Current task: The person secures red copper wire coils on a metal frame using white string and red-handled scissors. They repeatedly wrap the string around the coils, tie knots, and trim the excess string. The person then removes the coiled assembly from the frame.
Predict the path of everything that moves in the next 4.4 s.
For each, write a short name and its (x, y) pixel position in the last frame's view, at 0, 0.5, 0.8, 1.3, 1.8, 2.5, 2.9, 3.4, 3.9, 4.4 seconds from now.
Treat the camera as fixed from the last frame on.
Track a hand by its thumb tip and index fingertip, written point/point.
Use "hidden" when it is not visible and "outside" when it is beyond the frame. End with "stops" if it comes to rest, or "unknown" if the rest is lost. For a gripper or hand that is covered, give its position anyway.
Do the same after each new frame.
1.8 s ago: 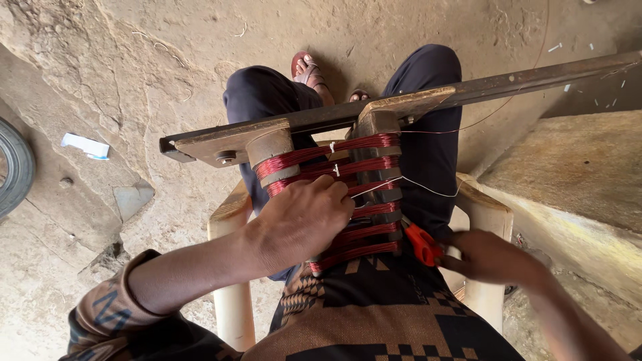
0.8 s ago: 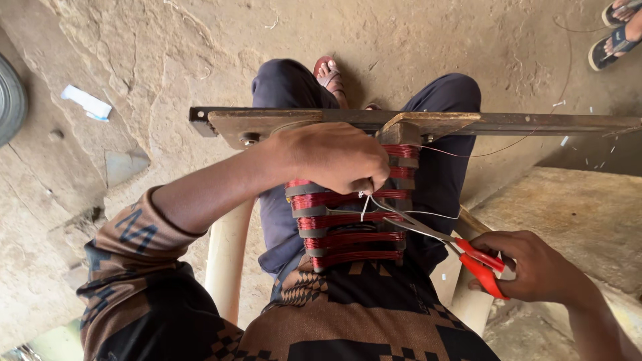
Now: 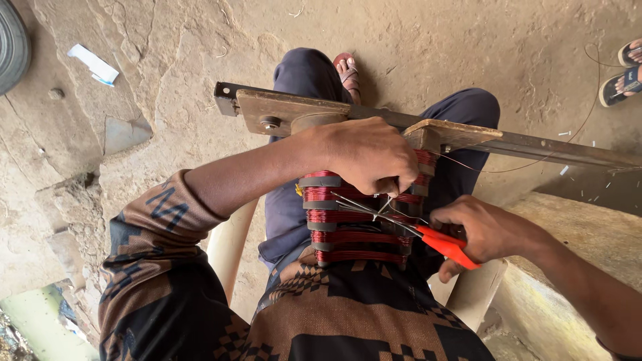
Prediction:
red-handled scissors: (416, 233) (414, 232) (463, 257) (423, 279) (456, 299) stops
white string: (396, 209) (401, 209) (429, 216) (471, 180) (457, 217) (362, 211) (369, 221) (377, 232) (472, 232) (471, 232)
left hand: (389, 193)/(394, 190) (387, 196)/(389, 189) (403, 168)/(412, 177) (423, 159)/(429, 152) (441, 207)/(455, 199) (339, 212)/(340, 205) (357, 248)/(374, 254) (356, 222)/(356, 216) (376, 256)/(388, 248) (364, 240)/(381, 242)
right hand: (442, 286)/(448, 241) (427, 290)/(444, 236) (474, 306)/(464, 260) (440, 309)/(435, 293) (459, 210)/(466, 199) (386, 242)/(382, 231) (398, 237)/(379, 234) (393, 247)/(384, 229) (384, 242)/(372, 234) (393, 236)/(380, 226)

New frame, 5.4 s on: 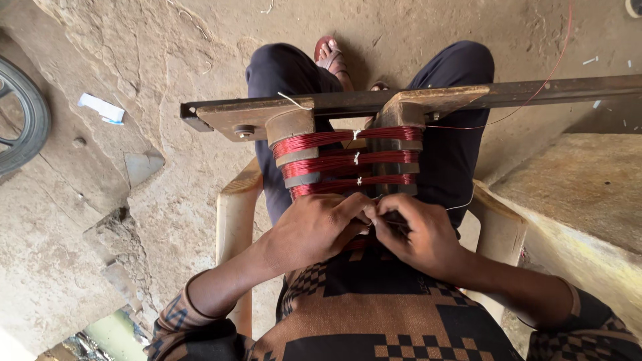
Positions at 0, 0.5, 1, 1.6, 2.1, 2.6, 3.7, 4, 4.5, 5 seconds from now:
white string: (456, 207) (461, 206) (370, 222) (381, 240) (374, 228) (408, 223) (400, 210) (379, 223) (365, 231) (365, 227)
left hand: (365, 230)/(366, 210) (366, 227)/(361, 212) (358, 223)/(353, 219) (369, 230)/(365, 219) (360, 208)/(353, 203) (378, 235)/(372, 221) (356, 231)/(370, 230) (364, 229)/(357, 222) (359, 227)/(343, 215) (358, 227)/(355, 212)
right hand: (375, 225)/(379, 213) (375, 225)/(372, 216) (380, 233)/(384, 233) (389, 261)/(392, 258) (382, 262)/(388, 261) (381, 239)/(387, 218) (379, 212)/(376, 206) (377, 244)/(371, 237) (373, 231)/(375, 220) (374, 228)/(374, 220)

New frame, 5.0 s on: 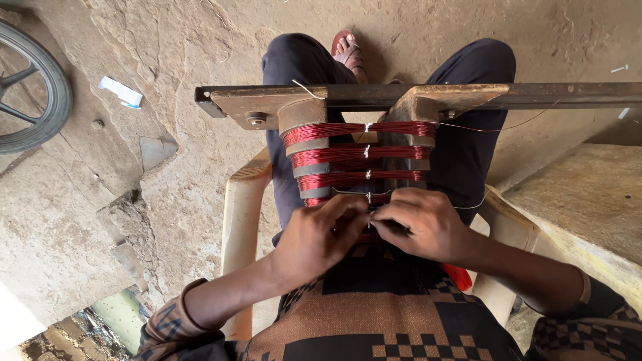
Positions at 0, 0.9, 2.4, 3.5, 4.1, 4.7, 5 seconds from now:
red-handled scissors: (456, 276) (456, 276) (482, 248) (411, 234) (451, 276) (451, 265) (451, 265)
white string: (369, 223) (378, 219) (427, 201) (402, 202) (437, 183) (461, 161) (439, 150)
left hand: (362, 222)/(359, 207) (333, 224)/(336, 231) (363, 186)/(360, 195) (379, 199)/(388, 199) (417, 154)/(427, 147) (446, 148)/(450, 145) (413, 143)/(414, 131)
right hand: (378, 224)/(378, 217) (395, 221)/(407, 221) (503, 296)/(504, 252) (441, 290)/(451, 235) (463, 302)/(460, 281) (432, 171)/(428, 154) (472, 166)/(473, 154)

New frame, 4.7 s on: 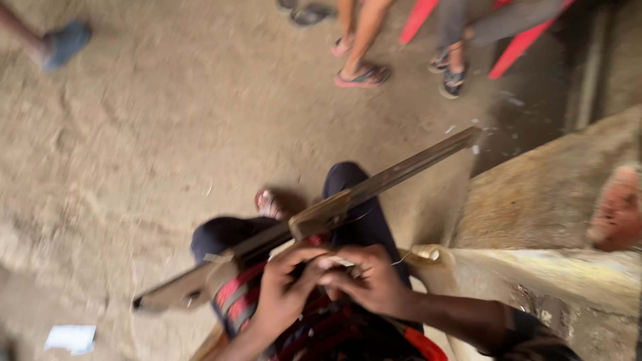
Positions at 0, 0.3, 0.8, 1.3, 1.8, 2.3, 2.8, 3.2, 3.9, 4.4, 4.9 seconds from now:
white string: (341, 263) (310, 268) (313, 339) (364, 296) (374, 290) (364, 299) (313, 350) (318, 354) (378, 281) (376, 286) (312, 337)
left hand: (323, 261)/(326, 256) (289, 274)/(289, 263) outside outside outside (294, 357)/(290, 345) outside outside outside outside outside/(300, 359)
right hand: (327, 279)/(321, 267) (338, 268)/(333, 260) (327, 348)/(322, 338) (315, 354)/(305, 349) (314, 347)/(302, 349) outside/(304, 352) (319, 345)/(308, 347) (322, 351)/(315, 353) (316, 346)/(310, 351) (323, 353)/(314, 350) (333, 344)/(335, 339)

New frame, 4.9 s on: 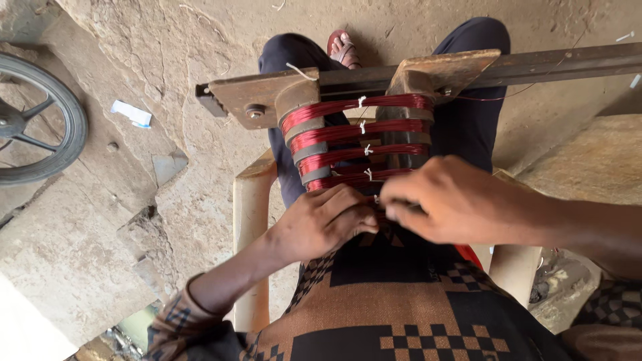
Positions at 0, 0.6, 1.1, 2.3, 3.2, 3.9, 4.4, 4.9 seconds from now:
white string: (379, 204) (382, 206) (385, 209) (411, 213) (450, 171) (454, 187) (468, 179) (466, 189)
left hand: (374, 229)/(368, 217) (350, 227)/(354, 200) (373, 247)/(362, 201) (360, 229)/(349, 216) (359, 238)/(369, 234) (374, 217)/(367, 202) (358, 249)/(371, 240) (376, 238)/(378, 220)
right hand: (402, 219)/(402, 216) (435, 227)/(428, 213) (397, 216)/(395, 207) (418, 209)/(420, 201) (382, 215)/(374, 213) (394, 230)/(376, 211) (391, 222)/(377, 219) (382, 242)/(383, 232)

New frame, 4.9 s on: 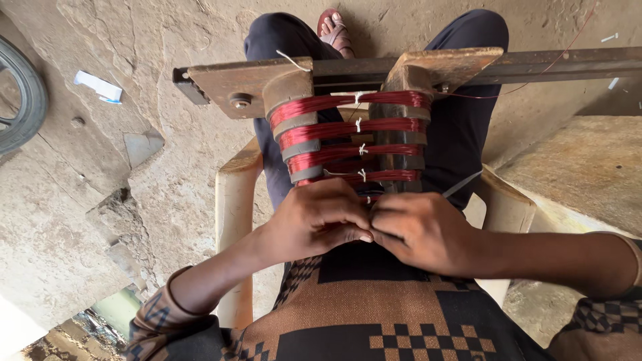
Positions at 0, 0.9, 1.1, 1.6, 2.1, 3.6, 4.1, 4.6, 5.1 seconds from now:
white string: (458, 187) (446, 182) (446, 183) (371, 220) (374, 230) (455, 186) (359, 221) (360, 221) (439, 190)
left hand: (365, 236)/(369, 217) (353, 219)/(354, 209) (356, 219)/(354, 210) (370, 238)/(362, 216) (363, 218)/(362, 205) (360, 222)/(350, 208) (348, 216)/(344, 215) (356, 223)/(358, 206) (353, 225)/(353, 214)
right hand: (371, 239)/(373, 228) (374, 227)/(372, 210) (375, 224)/(372, 209) (383, 221)/(375, 216) (386, 255)/(388, 247) (375, 229)/(368, 220) (371, 221)/(371, 209) (369, 224)/(374, 217) (377, 228)/(380, 218)

